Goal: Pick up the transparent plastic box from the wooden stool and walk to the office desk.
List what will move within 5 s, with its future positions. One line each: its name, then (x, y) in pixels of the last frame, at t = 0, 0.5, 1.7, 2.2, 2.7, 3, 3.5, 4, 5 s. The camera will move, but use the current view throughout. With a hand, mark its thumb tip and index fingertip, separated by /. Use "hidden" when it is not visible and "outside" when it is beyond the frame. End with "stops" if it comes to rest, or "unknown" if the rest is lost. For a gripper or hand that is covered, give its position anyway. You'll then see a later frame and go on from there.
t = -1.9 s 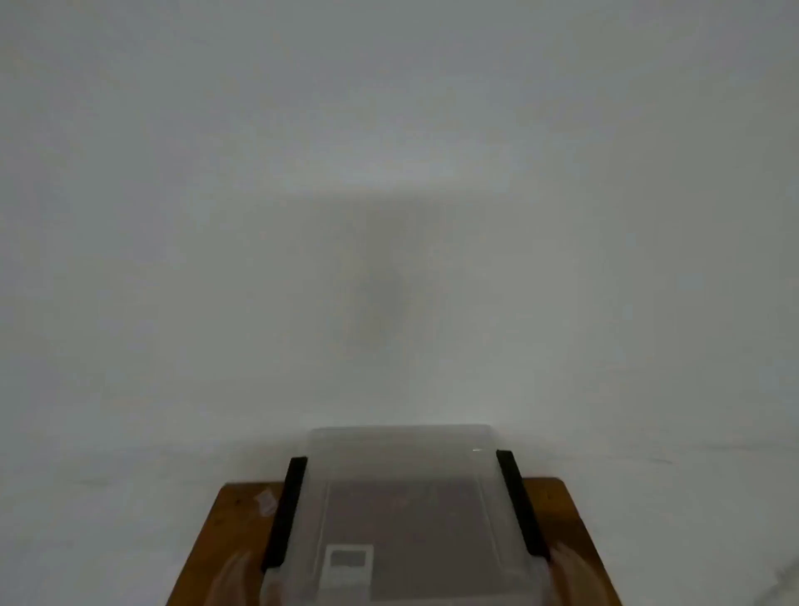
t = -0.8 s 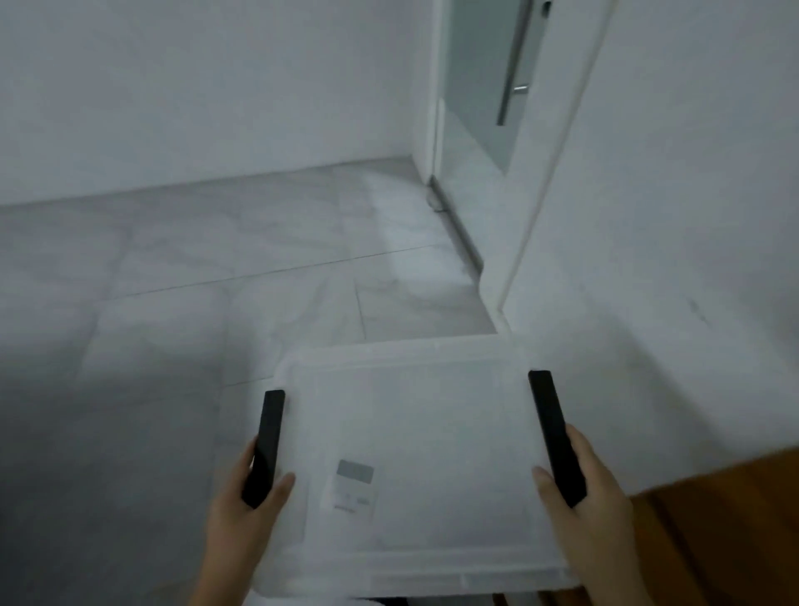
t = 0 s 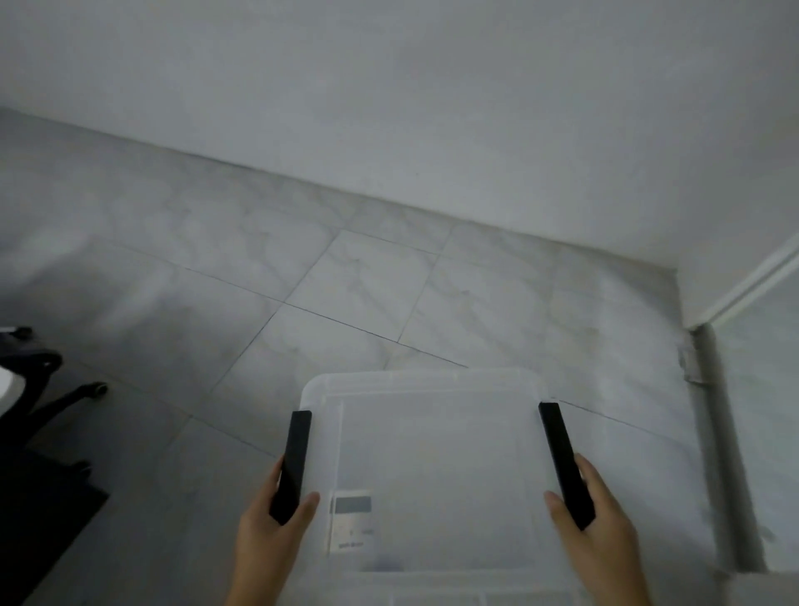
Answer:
transparent plastic box with black latches: (431, 490) (374, 256) (144, 113) (61, 85) outside outside outside outside outside
transparent plastic lid: (431, 476) (373, 252) (143, 115) (61, 88) outside outside outside outside outside
small white device with display: (352, 521) (328, 271) (126, 130) (50, 103) outside outside outside outside outside
left hand: (322, 496)/(293, 448) (305, 240)/(286, 228) (102, 112)/(80, 112) (27, 87)/(6, 88) outside outside outside outside outside
right hand: (538, 503)/(562, 455) (427, 222)/(440, 204) (169, 88)/(170, 82) (86, 67)/(86, 61) outside outside outside outside outside

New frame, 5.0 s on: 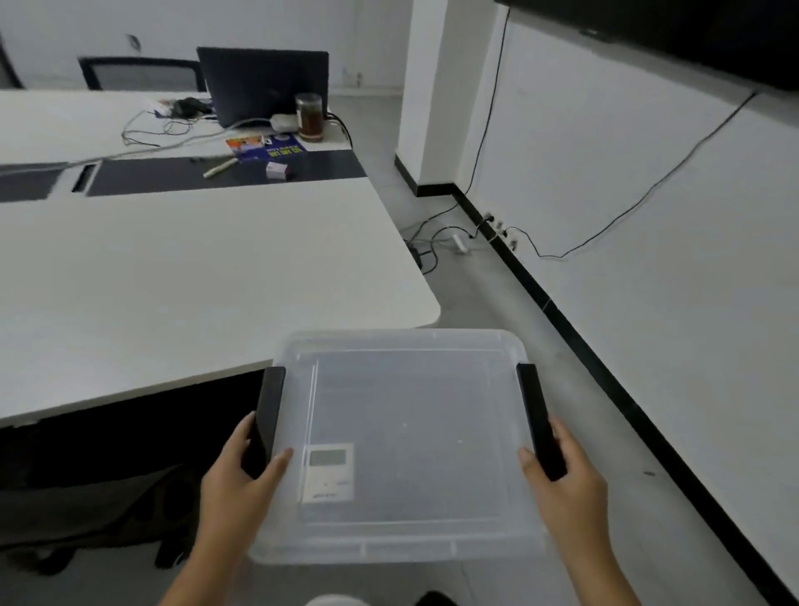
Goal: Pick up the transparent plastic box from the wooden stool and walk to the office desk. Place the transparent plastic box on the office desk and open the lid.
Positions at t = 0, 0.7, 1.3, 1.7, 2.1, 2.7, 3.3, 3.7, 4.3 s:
transparent plastic box with black latches: (403, 450) (329, 215) (308, 198) stops
transparent plastic lid: (403, 435) (324, 224) (308, 214) (308, 214) (308, 214) (308, 214) (309, 224) (309, 220) (62, 275)
small white device with display: (328, 472) (277, 299) hidden hidden hidden (267, 307) stops
left hand: (291, 457)/(258, 414) (247, 244)/(226, 236) (293, 206)/(275, 229) (294, 204)/(277, 210) (290, 207)/(267, 212) (223, 237)/(211, 240) (231, 250)/(230, 258) (227, 244)/(227, 249) (21, 329)/outside
right hand: (517, 452)/(539, 412) (391, 232)/(399, 217) (371, 226)/(389, 215) (382, 230)/(390, 231) (358, 204)/(367, 227) (305, 215)/(312, 232) (363, 226)/(382, 218) (373, 223)/(384, 232) (117, 238)/(141, 209)

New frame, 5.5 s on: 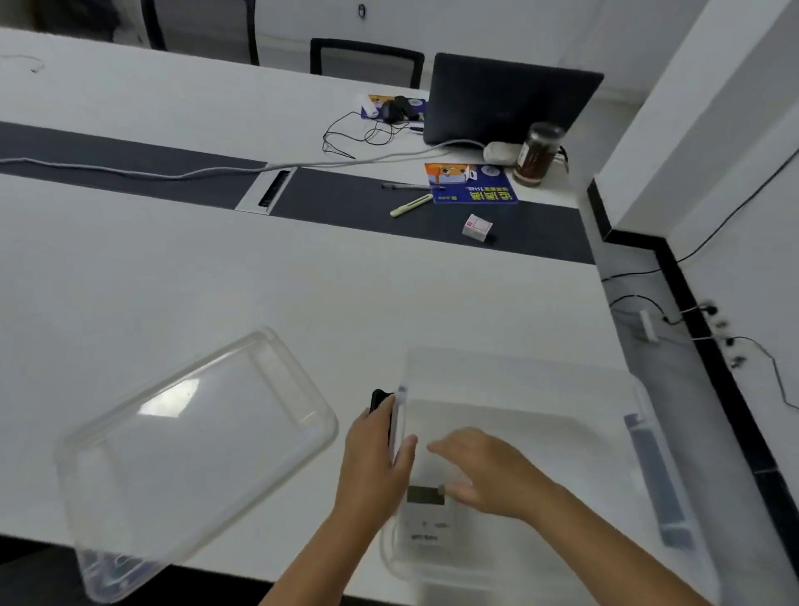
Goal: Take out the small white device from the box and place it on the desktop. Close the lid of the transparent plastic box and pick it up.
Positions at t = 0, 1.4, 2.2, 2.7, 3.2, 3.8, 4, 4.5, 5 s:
transparent plastic lid: (200, 450) (200, 450) (200, 450) (200, 450) (200, 450) (200, 450) (200, 450) (178, 455) (280, 364)
small white device with display: (426, 515) (487, 430) (497, 417) (510, 279) (473, 262) stops
left hand: (421, 430)/(433, 406) (529, 467)/(487, 403) (477, 423)/(479, 400) (463, 347)/(450, 333) (460, 346)/(455, 338) (327, 367)/(315, 350) (196, 468)/(171, 474) (68, 536)/(59, 557) (143, 417)/(139, 427)
right hand: (438, 483)/(425, 442) (513, 464)/(492, 430) (541, 443)/(506, 412) (526, 278)/(531, 268) (484, 257)/(486, 253) (393, 291)/(403, 276) (288, 361)/(298, 333) (271, 386)/(286, 388) (390, 295)/(402, 285)

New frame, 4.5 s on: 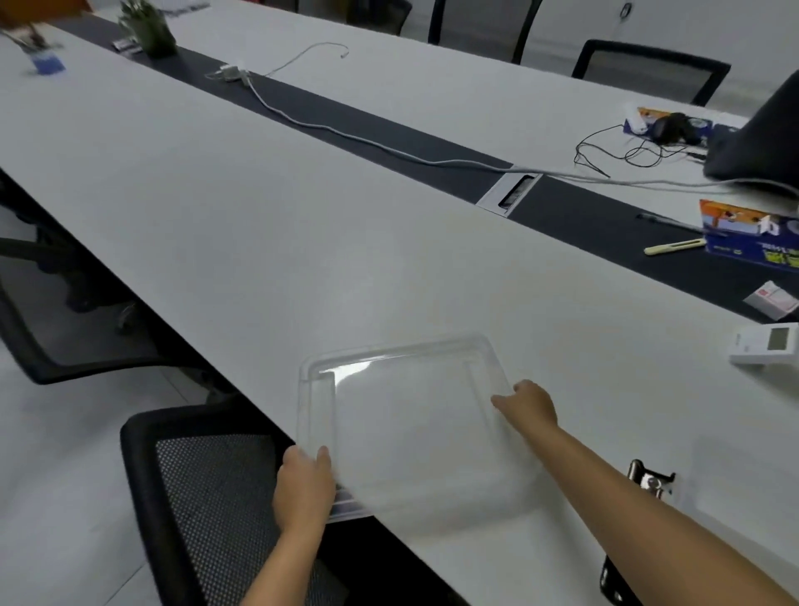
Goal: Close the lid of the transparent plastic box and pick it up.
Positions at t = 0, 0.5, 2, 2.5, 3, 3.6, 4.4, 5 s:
transparent plastic lid: (406, 425) (580, 404) outside outside stops
left hand: (319, 451)/(305, 462) (426, 393)/(410, 397) outside outside outside outside outside/(713, 561) (750, 595)/(710, 537)
right hand: (495, 397)/(507, 405) (742, 379)/(751, 370) outside outside outside outside outside outside

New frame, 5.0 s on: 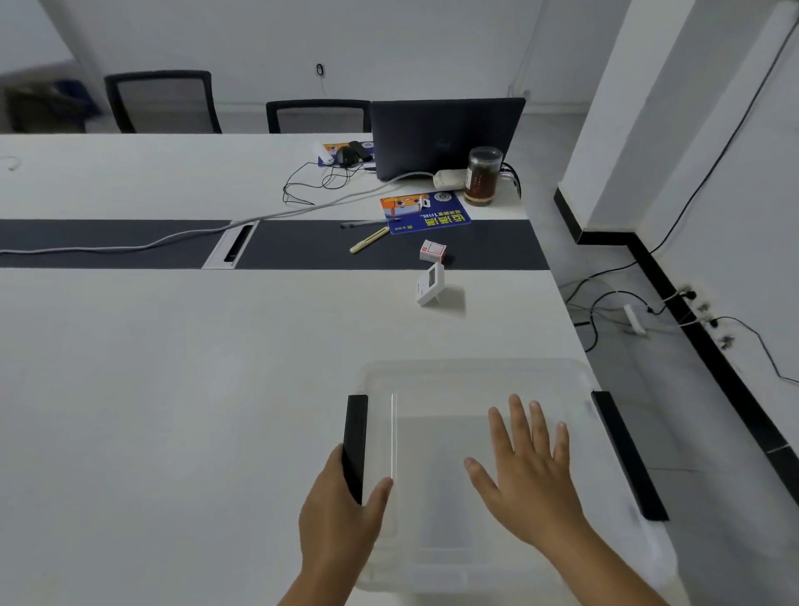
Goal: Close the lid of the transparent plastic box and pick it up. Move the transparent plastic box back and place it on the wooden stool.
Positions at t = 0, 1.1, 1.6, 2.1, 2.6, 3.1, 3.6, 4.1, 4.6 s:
transparent plastic box with black latches: (497, 485) (450, 488) outside hidden hidden hidden hidden hidden hidden
transparent plastic lid: (497, 469) (443, 471) outside hidden hidden hidden hidden hidden hidden
left hand: (388, 469)/(362, 446) (344, 553)/(277, 517) unknown
right hand: (466, 446)/(495, 448) (539, 426)/(545, 368) outside unknown

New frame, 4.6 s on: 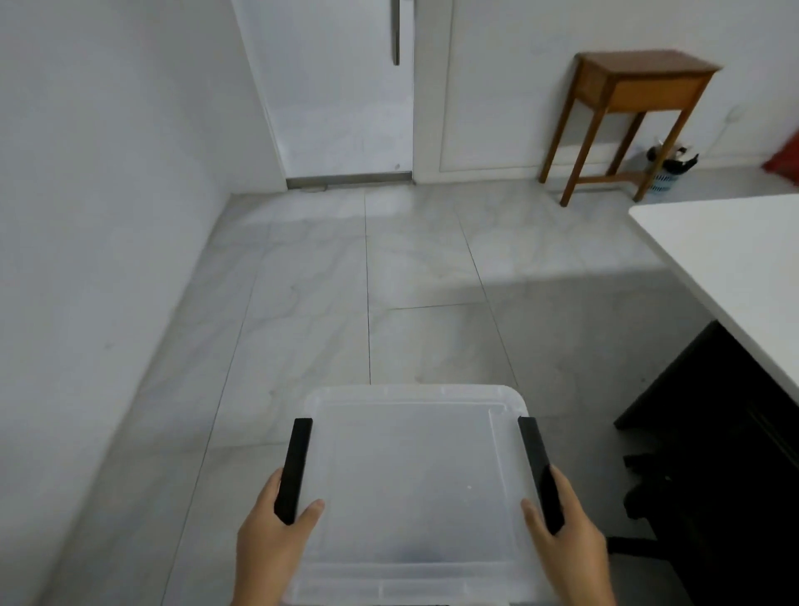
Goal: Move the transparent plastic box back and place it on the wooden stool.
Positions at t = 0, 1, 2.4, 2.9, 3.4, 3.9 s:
transparent plastic box with black latches: (416, 494) (454, 169) (643, 83) (709, 56) (693, 32) (661, 31)
transparent plastic lid: (416, 484) (455, 168) (645, 82) (712, 54) (694, 30) (660, 28)
left hand: (324, 505)/(294, 469) (418, 165)/(409, 159) (618, 79)/(614, 78) (687, 51)/(683, 49) (671, 29)/(660, 28) (644, 31)/(632, 31)
right hand: (518, 508)/(545, 467) (487, 176)/(506, 175) (666, 87)/(682, 87) (732, 60)/(751, 59) (720, 34)/(733, 30) (682, 29)/(686, 26)

